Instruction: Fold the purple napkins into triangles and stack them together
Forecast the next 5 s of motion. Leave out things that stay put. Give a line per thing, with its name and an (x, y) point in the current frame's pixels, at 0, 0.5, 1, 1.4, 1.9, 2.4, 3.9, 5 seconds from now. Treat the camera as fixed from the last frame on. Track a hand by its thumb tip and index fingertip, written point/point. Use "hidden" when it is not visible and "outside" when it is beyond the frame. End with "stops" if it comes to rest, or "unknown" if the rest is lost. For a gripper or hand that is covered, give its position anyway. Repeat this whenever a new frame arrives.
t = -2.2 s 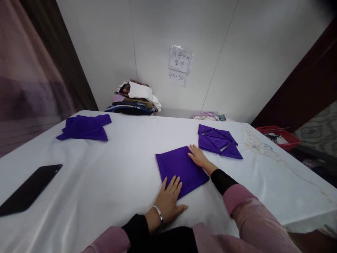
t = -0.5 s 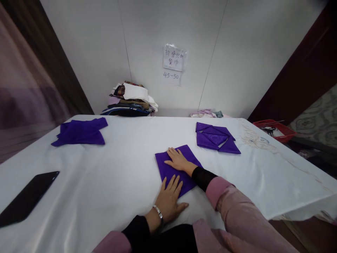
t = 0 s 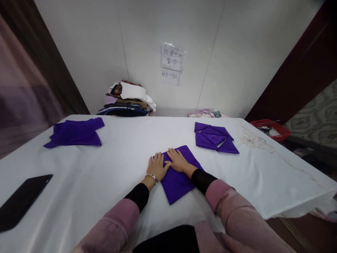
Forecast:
right hand: (166, 162)/(167, 152) (186, 165)/(187, 154) (203, 174)/(204, 164) (202, 184)/(198, 173) (178, 218)/(173, 193) (175, 229)/(168, 203) (176, 226)/(168, 204) unknown

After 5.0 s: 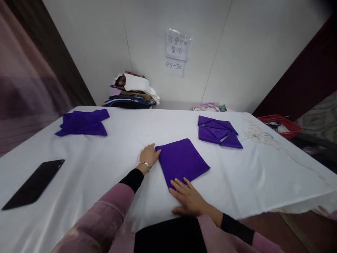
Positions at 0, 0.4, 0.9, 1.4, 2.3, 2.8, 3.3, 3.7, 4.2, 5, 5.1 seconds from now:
purple cloth napkin: (181, 162) (177, 159) (168, 154) (169, 152) (169, 164) stops
left hand: (159, 150)/(155, 145) (155, 146)/(154, 138) (156, 144)/(152, 136) (161, 170)/(162, 172) (148, 176)/(153, 171) (150, 160)/(149, 150) (153, 157)/(150, 149) (153, 157)/(150, 149) (156, 164)/(155, 156) (153, 197)/(157, 189) (153, 197)/(157, 188)

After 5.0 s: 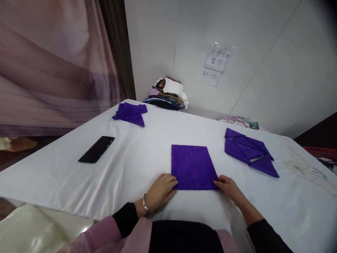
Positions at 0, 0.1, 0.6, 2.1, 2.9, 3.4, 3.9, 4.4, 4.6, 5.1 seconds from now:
purple cloth napkin: (192, 167) (193, 168) (200, 178) (190, 172) stops
left hand: (176, 191)/(181, 185) (176, 191)/(181, 184) (184, 199)/(189, 186) (171, 190)/(175, 174) (167, 193)/(172, 179) (160, 194)/(171, 182) (160, 194)/(169, 183) (178, 174)/(181, 167) (182, 166)/(185, 160) (183, 164)/(185, 160)
right hand: (214, 181)/(221, 185) (215, 180)/(221, 184) (217, 194)/(214, 190) (191, 156)/(192, 157) (188, 156)/(188, 156) (187, 156)/(188, 157) (187, 156)/(188, 156) (186, 156)/(188, 156) (187, 156)/(188, 154) (189, 159)/(188, 156)

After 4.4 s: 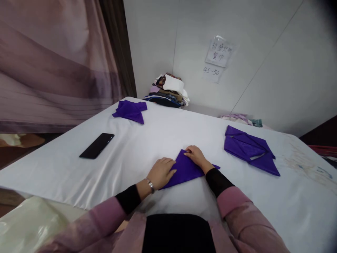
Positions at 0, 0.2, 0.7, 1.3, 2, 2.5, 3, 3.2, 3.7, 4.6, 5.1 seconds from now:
left hand: (175, 171)/(177, 164) (180, 163)/(183, 157) (180, 162)/(183, 157) (180, 161)/(182, 157) (183, 161)/(184, 155) (184, 162)/(185, 156) (184, 162)/(185, 156) (184, 162)/(185, 156) (184, 163)/(185, 156) (178, 159)/(178, 158) (174, 165)/(168, 169)
right hand: (184, 154)/(186, 153) (185, 153)/(186, 151) (187, 156)/(186, 154) (186, 155)/(184, 153) (186, 152)/(185, 153) (193, 170)/(193, 158) (208, 178)/(211, 164) (211, 177)/(213, 164) (206, 178)/(209, 164) (173, 179)/(168, 173) (194, 163)/(193, 159)

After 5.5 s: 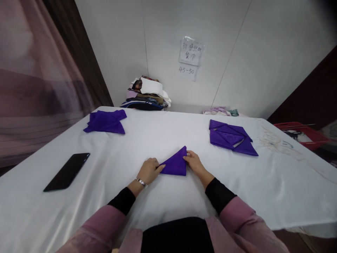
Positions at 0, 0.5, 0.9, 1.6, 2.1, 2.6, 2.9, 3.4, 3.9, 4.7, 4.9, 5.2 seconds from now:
left hand: (165, 164)/(158, 173) (165, 165)/(159, 173) (165, 163)/(159, 172) (165, 162)/(159, 171) (163, 164)/(159, 166) (181, 168)/(179, 156) (182, 171)/(179, 156) (183, 173)/(181, 159) unknown
right hand: (183, 157)/(183, 153) (182, 151)/(183, 153) (182, 152)/(185, 153) (184, 150)/(186, 151) (184, 150)/(184, 149) (184, 150)/(185, 147) (183, 149)/(184, 147) (183, 150)/(185, 147) (183, 146)/(184, 144) (179, 154)/(177, 148) (173, 162)/(174, 151) (176, 157)/(177, 149)

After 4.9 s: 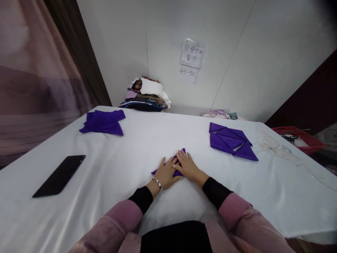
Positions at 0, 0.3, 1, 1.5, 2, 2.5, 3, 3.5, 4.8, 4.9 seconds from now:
left hand: (182, 177)/(182, 161) (183, 178)/(182, 162) (153, 188)/(148, 174) (175, 161)/(176, 158) (174, 161)/(175, 157) (180, 161)/(180, 153) (186, 165)/(186, 155) stops
right hand: (173, 166)/(174, 155) (176, 160)/(177, 152) (176, 163)/(177, 153) (177, 162)/(177, 152) (184, 150)/(186, 154) (182, 150)/(185, 153) (183, 150)/(186, 154) (183, 151)/(185, 153) (186, 151)/(188, 154) (186, 151)/(188, 154)

